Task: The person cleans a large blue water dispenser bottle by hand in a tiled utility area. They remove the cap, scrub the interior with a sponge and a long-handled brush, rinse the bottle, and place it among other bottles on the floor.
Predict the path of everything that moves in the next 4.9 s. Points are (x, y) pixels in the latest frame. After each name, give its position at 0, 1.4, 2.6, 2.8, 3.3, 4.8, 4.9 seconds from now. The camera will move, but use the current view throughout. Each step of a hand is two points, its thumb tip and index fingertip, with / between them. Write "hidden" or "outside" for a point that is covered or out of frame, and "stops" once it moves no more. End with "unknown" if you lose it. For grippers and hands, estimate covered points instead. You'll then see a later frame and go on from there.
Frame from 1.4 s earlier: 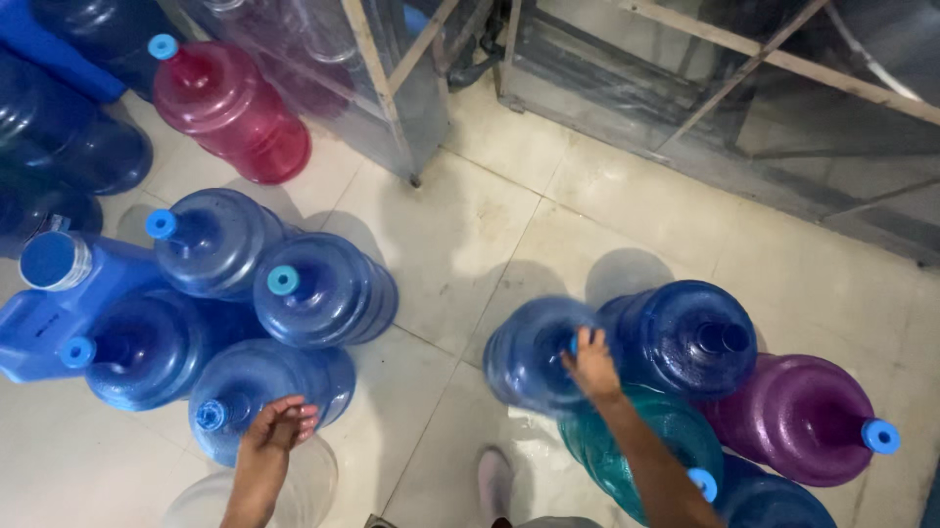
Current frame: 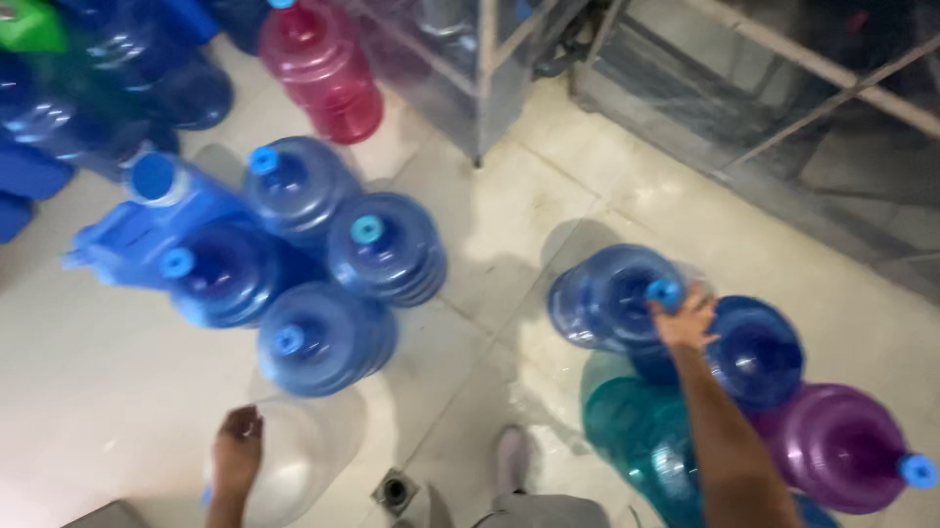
large clear water bottle: (276, 462) hidden outside outside outside outside outside
blue bottle cap: (209, 493) hidden outside outside hidden outside outside
right hand: (647, 301)/(704, 278) outside outside outside outside outside outside

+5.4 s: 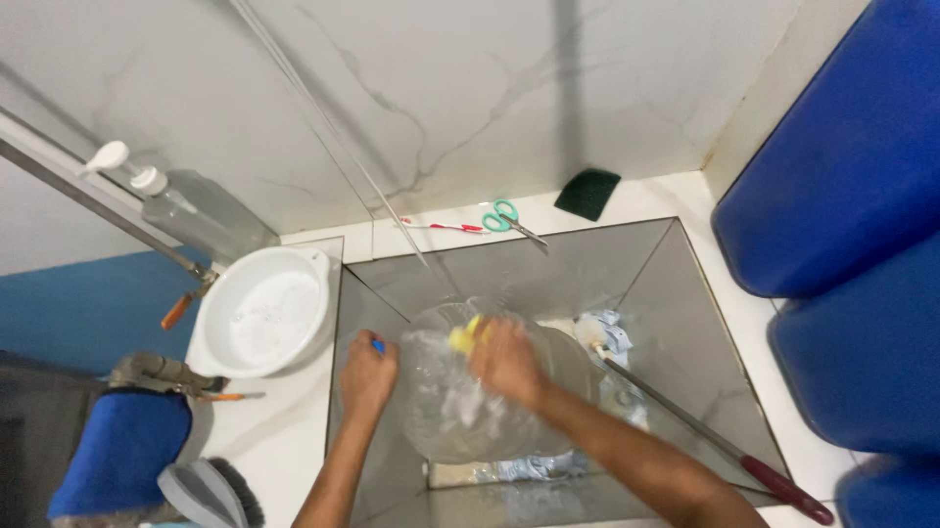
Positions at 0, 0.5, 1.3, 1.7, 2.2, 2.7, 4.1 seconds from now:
blue bottle cap: (378, 346) (388, 362) (375, 336) (374, 351) (382, 341) (413, 337) (385, 347)
yellow and green sponge: (467, 337) (506, 305) (570, 405) (588, 356) (517, 316) (460, 335) (518, 312)
left hand: (388, 339)/(379, 341) (403, 360)/(388, 350) (391, 326)/(379, 331) (385, 337)/(390, 337) (392, 337)/(380, 337) (426, 326)/(413, 323) (401, 333)/(393, 326)
right hand: (486, 357)/(493, 339) (510, 330)/(506, 336) (563, 387)/(561, 387) (563, 351)/(577, 354) (523, 336)/(523, 314) (462, 331)/(457, 326) (523, 334)/(525, 317)

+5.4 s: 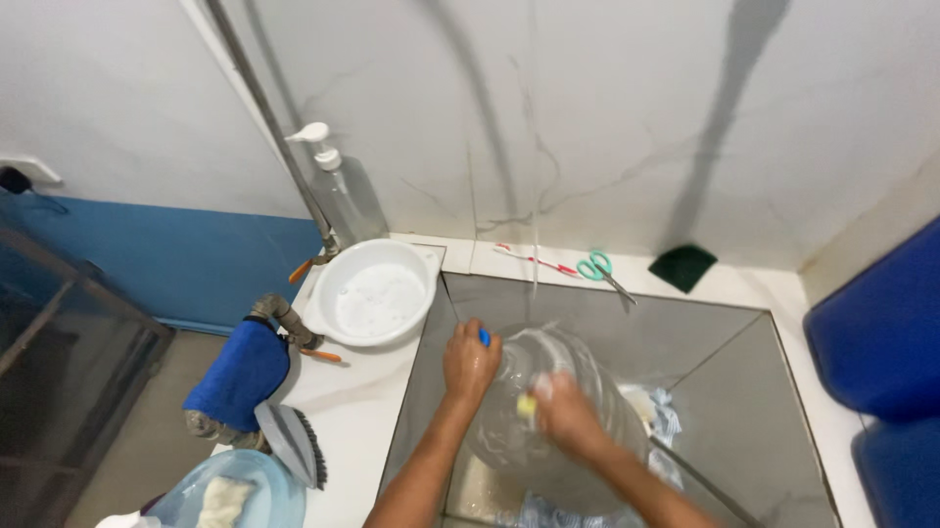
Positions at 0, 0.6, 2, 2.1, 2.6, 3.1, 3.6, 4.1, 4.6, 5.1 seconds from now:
large clear water bottle: (551, 418) (549, 410) (561, 408) (566, 413) (573, 414) (601, 418) (624, 424) (623, 417) (626, 418) (625, 407)
blue bottle cap: (483, 337) (480, 362) (525, 320) (536, 314) (558, 320) (606, 355) (661, 346) (657, 340) (651, 333) (649, 319)
yellow and green sponge: (529, 406) (374, 294) stops
left hand: (494, 333)/(479, 325) (483, 362)/(473, 344) (523, 313)/(520, 312) (528, 303)/(530, 300) (553, 311)/(558, 302) (616, 348)/(624, 344) (673, 335)/(673, 341) (670, 328)/(673, 334) (664, 319)/(667, 324) (661, 307)/(666, 311)
right hand: (534, 402)/(526, 387) (390, 294)/(395, 292) (562, 272)/(557, 278) (563, 273)/(553, 280) (556, 272)/(549, 285) (608, 322)/(619, 348) (684, 313)/(684, 332) (684, 304)/(683, 329) (680, 294)/(678, 321) (678, 280)/(674, 307)

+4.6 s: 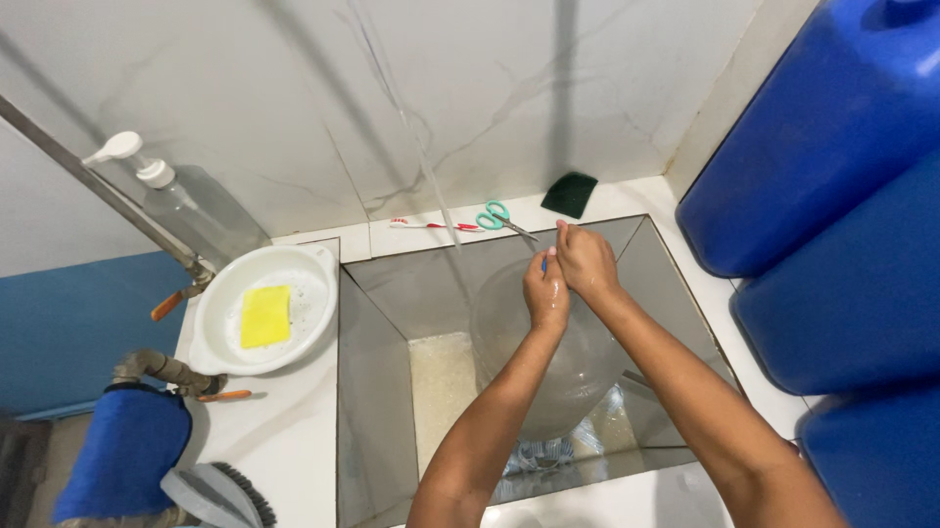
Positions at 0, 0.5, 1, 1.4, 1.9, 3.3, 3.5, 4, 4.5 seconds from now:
large clear water bottle: (546, 349) (543, 340) (527, 364) (501, 383) (535, 382) (557, 400) (562, 390) (505, 401) (500, 386)
blue bottle cap: (546, 265) (541, 253) (520, 324) (452, 368) (527, 361) (597, 395) (588, 377) (267, 421) (273, 400)
teal-handled scissors: (502, 220) (502, 220) (502, 220) (505, 229) (619, 261) hidden (631, 400) (287, 435) (304, 437)
left hand: (553, 249)/(558, 252) (548, 239)/(555, 241) (510, 303)/(520, 304) (432, 333)/(456, 346) (503, 314)/(531, 325) (593, 318)/(606, 336) (544, 322)/(594, 335) (505, 393)/(522, 363) (461, 358)/(470, 346)
right hand: (559, 222)/(566, 247) (555, 209)/(560, 235) (516, 268)/(529, 293) (527, 246)/(520, 228) (633, 229)/(625, 236) (592, 351)/(602, 342) (586, 365)/(594, 332) (267, 463)/(253, 449) (322, 290)/(314, 286)

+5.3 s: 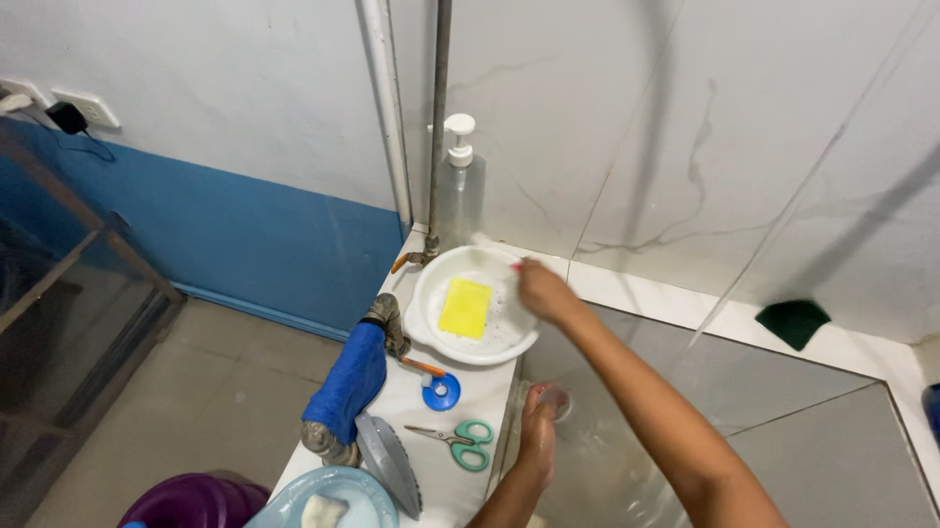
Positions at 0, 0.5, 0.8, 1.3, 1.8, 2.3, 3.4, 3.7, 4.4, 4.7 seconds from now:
large clear water bottle: (609, 462) (634, 452) (645, 459) (675, 466) (674, 468) (680, 465) (697, 434) (674, 465) (736, 495) (723, 491)
yellow and green sponge: (466, 308) (455, 317) (556, 295) (675, 345) (672, 340) (735, 333) (475, 317) stops
red and white toothbrush: (507, 260) (510, 332) (510, 332) (510, 332) (510, 332) (510, 332) (494, 305) (633, 296) outside outside
left hand: (555, 409)/(558, 389) (549, 396)/(558, 387) (569, 363)/(584, 357) (659, 347)/(673, 344) (646, 347)/(657, 343) (673, 343)/(674, 342) (652, 337)/(658, 338) (664, 343)/(672, 348) (779, 414)/(790, 440) (759, 406)/(775, 440)
right hand: (532, 281)/(528, 276) (464, 344)/(447, 302) (555, 281)/(547, 273) (685, 334)/(671, 336) (683, 355)/(673, 339) (716, 310)/(705, 316) (490, 310)/(494, 297) (647, 313)/(640, 301) outside outside

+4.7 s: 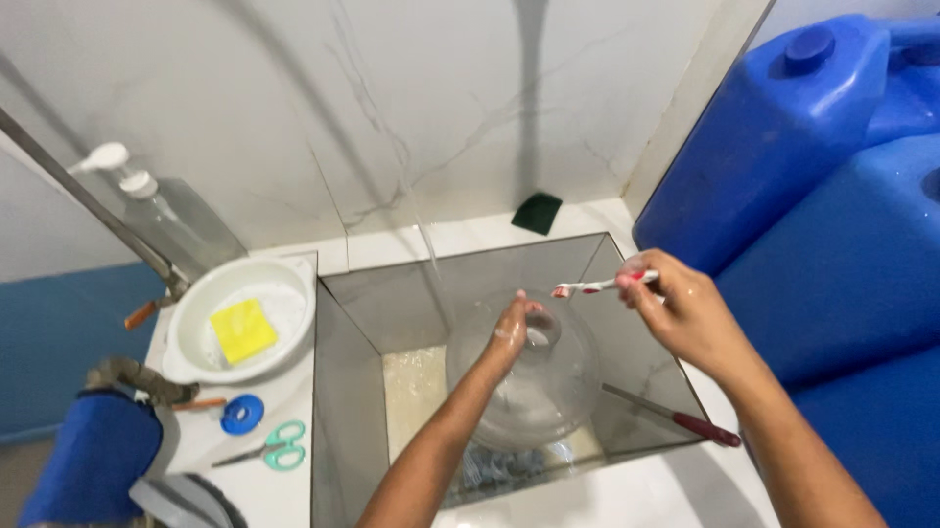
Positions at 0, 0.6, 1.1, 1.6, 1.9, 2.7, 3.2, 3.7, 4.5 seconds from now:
red and white toothbrush: (605, 285) (553, 306) (537, 328) (542, 308) (538, 310) (542, 297) (523, 322) (532, 300) (528, 308)
left hand: (519, 291)/(544, 311) (508, 286)/(546, 310) (503, 287)/(541, 317) (482, 282)/(531, 311) (484, 279)/(519, 319) (480, 293)/(520, 305) (481, 284)/(523, 311) (485, 294)/(522, 305) (489, 280)/(521, 297)
right hand: (609, 283)/(606, 281) (568, 306)/(569, 298) (548, 335)/(555, 327) (547, 321)/(549, 313) (537, 315)/(541, 307) (542, 315)/(547, 307) (529, 317)/(530, 307) (539, 313)/(538, 307) (535, 306)/(544, 300)

